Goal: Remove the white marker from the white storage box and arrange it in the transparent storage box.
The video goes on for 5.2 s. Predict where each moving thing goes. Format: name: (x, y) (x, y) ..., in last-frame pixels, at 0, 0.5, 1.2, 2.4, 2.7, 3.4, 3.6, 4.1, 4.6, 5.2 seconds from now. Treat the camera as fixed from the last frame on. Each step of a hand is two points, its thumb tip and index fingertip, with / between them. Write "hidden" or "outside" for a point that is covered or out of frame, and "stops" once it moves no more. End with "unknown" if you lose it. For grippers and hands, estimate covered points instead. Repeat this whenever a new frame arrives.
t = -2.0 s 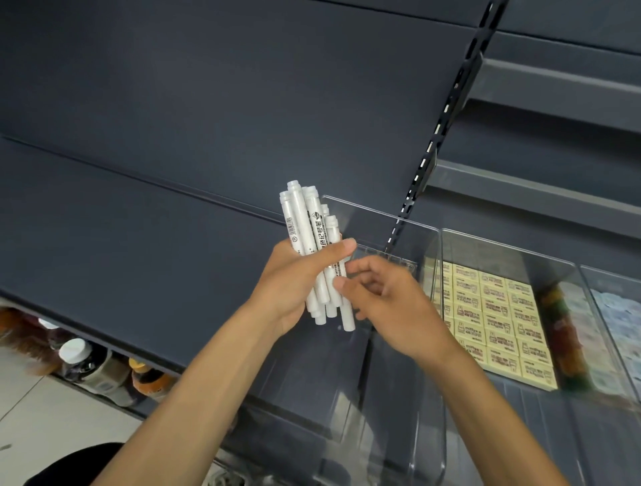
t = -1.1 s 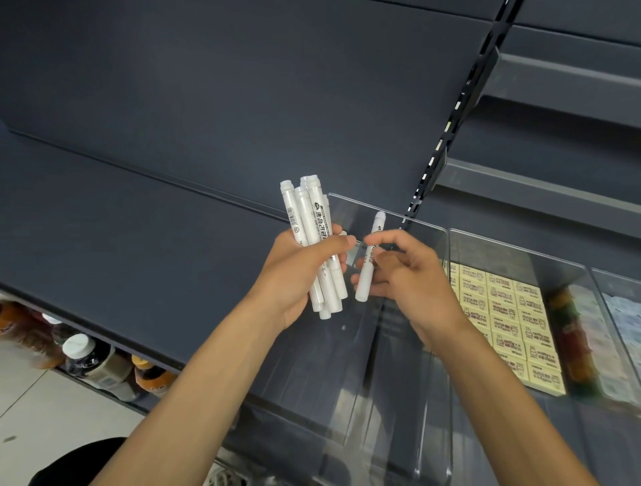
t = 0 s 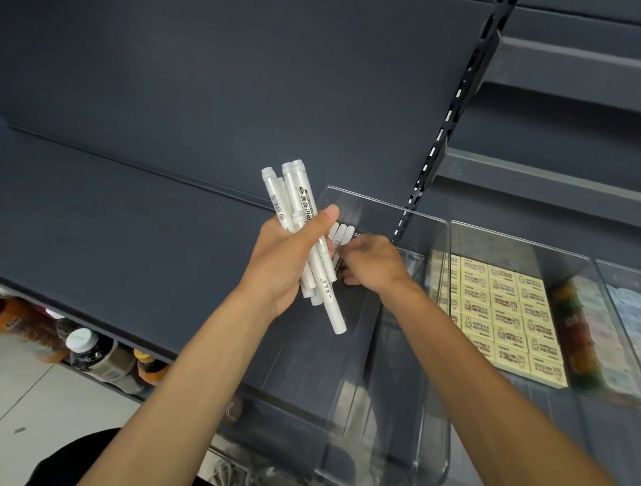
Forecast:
bunch of white markers: (301, 233) (300, 234) (309, 238) (330, 251) (330, 248) (314, 247) (314, 248) (315, 253) (326, 256) (329, 257)
white marker: (320, 278) (317, 279) (379, 237) (365, 252) (359, 262) (348, 262) (348, 262) (348, 262) hidden hidden
white marker: hidden hidden hidden (346, 244) (349, 239) (370, 227) (392, 219) (358, 283) (353, 261) (354, 266)
left hand: (335, 209)/(325, 223) (331, 210)/(328, 225) (350, 209)/(341, 230) (355, 247)/(356, 245) (358, 241)/(359, 238) (349, 226)/(348, 232) (349, 222)/(342, 240) (340, 224)/(339, 243) (357, 232)/(351, 242) (343, 204)/(360, 242)
right hand: (339, 246)/(339, 258) (318, 305)/(335, 286) (396, 230)/(396, 233) (353, 253)/(366, 245) (351, 251)/(343, 253) (383, 229)/(377, 232) (404, 207)/(400, 215) (365, 249)/(359, 266) (361, 256)/(362, 253) (345, 255)/(344, 273)

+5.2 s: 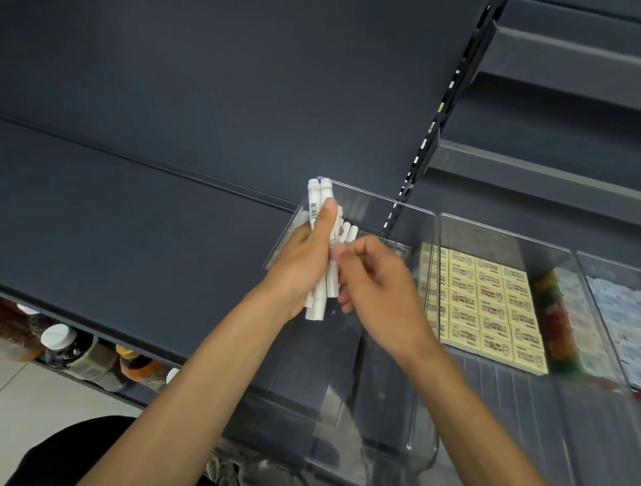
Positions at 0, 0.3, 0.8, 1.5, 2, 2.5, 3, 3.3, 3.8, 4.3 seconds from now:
bunch of white markers: (320, 248) (320, 250) (313, 241) (323, 239) (330, 234) (335, 238) (333, 237) (330, 235) (335, 230) (328, 229)
white marker: (330, 238) (332, 247) (378, 230) (354, 276) (357, 249) (358, 253) (359, 257) stops
white marker: hidden hidden hidden hidden hidden (360, 232) (399, 223) (405, 233) (403, 226) (374, 263)
left hand: (335, 194)/(352, 233) (344, 206)/(351, 238) (343, 218)/(342, 224) (347, 218)/(341, 225) (345, 220)/(347, 217) (356, 216)/(369, 208) (354, 217)/(366, 212) (349, 216)/(359, 210) (355, 212)/(365, 204) (345, 213)/(357, 207)
right hand: (338, 246)/(336, 264) (326, 278)/(334, 272) (391, 232)/(384, 228) (371, 238)/(377, 232) (365, 248)/(354, 263) (353, 233)/(355, 236) (402, 229)/(401, 220) (385, 243)/(393, 213) (398, 231)/(382, 221) (365, 251)/(371, 264)

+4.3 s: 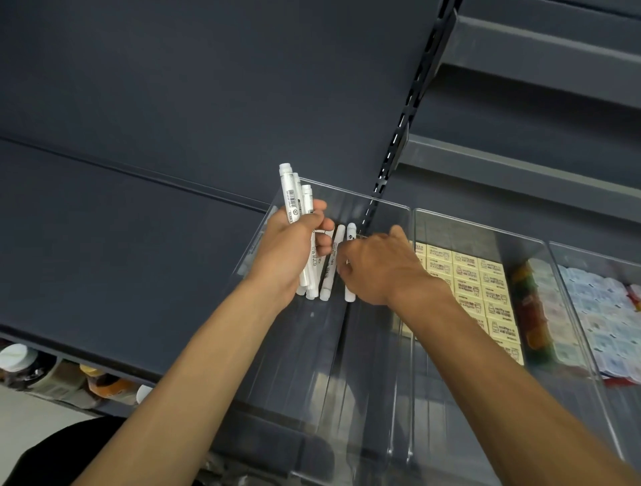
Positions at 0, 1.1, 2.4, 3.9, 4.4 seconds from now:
bunch of white markers: (301, 230) (312, 239) (285, 245) (324, 273) (288, 250)
white marker: (351, 263) hidden (338, 266) stops
white marker: hidden (348, 244) (374, 229) hidden (347, 271)
white marker: hidden hidden hidden (349, 266) (347, 248)
left hand: (318, 214)/(329, 207) (341, 220)/(358, 211) (305, 229)/(302, 236) (356, 248)/(369, 265) (309, 228)/(321, 235)
right hand: (341, 251)/(348, 264) (339, 250)/(340, 244) (365, 213)/(399, 185) (373, 213)/(368, 216) (369, 229)/(381, 237)

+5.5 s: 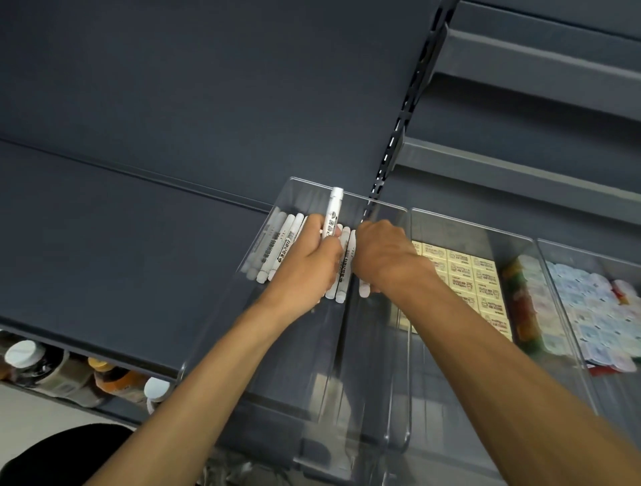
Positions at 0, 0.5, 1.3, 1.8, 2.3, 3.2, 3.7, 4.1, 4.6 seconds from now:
white marker: (330, 233) (326, 229) (367, 238) (374, 275) (365, 276) hidden hidden hidden hidden
left hand: (333, 238)/(338, 241) (332, 225)/(333, 244) (374, 249)/(378, 240) (344, 264)/(348, 246) (346, 265)/(350, 246) outside outside outside outside
right hand: (370, 258)/(363, 244) (358, 240)/(362, 251) (361, 228)/(367, 209) (363, 244)/(365, 234) (370, 246)/(369, 242) outside outside outside outside

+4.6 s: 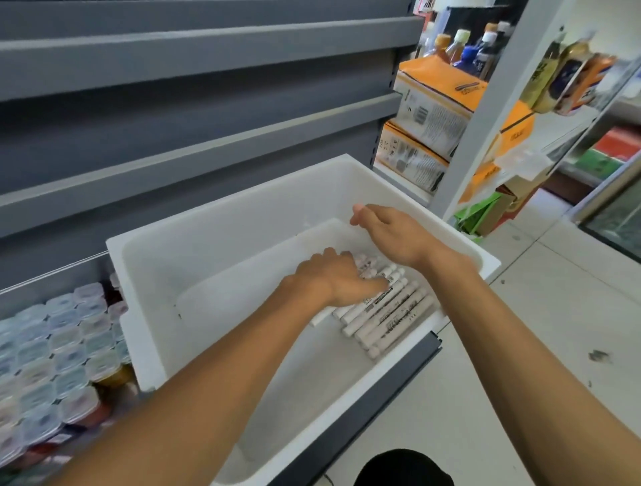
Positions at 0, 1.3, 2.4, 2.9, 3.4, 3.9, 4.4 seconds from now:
bunch of white markers: (381, 304) (298, 245) hidden hidden hidden hidden hidden
left hand: (385, 281)/(348, 257) (323, 229)/(319, 230) unknown
right hand: (356, 204)/(347, 220) (339, 179)/(332, 178) unknown

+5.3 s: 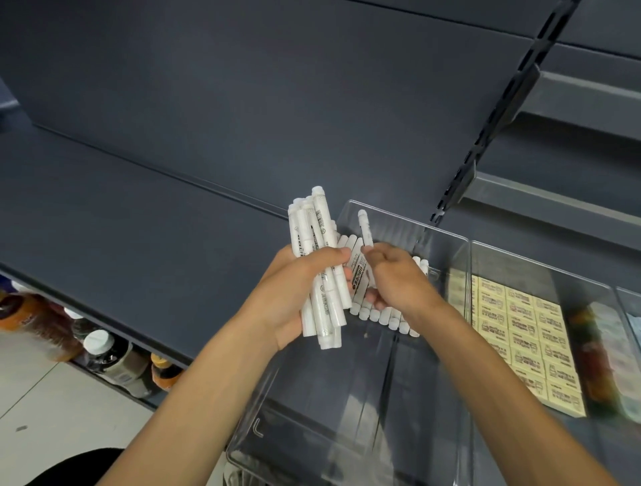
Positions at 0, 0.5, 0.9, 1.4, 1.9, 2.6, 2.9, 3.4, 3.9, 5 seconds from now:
bunch of white markers: (319, 268) (324, 271) (340, 275) (342, 267) (356, 287) (345, 293) (337, 275) (334, 261) (339, 270) (344, 273)
white marker: hidden hidden hidden hidden (374, 278) (387, 276) (389, 256) (356, 256) hidden hidden
left hand: (351, 252)/(350, 251) (357, 256)/(354, 252) (374, 272)/(372, 253) (370, 269)/(355, 232) (385, 281)/(385, 262) (382, 288)/(371, 269) (374, 268)/(361, 251) (365, 256)/(355, 245) (366, 268)/(367, 256) (376, 264)/(378, 246)
right hand: (368, 244)/(356, 253) (362, 253)/(367, 230) (355, 241)/(360, 250) (350, 248)/(340, 254) (387, 258)/(371, 266) (391, 257)/(384, 263) (400, 255)/(382, 247) (344, 259)/(354, 250) (365, 262)/(358, 258) (419, 245)/(419, 214)

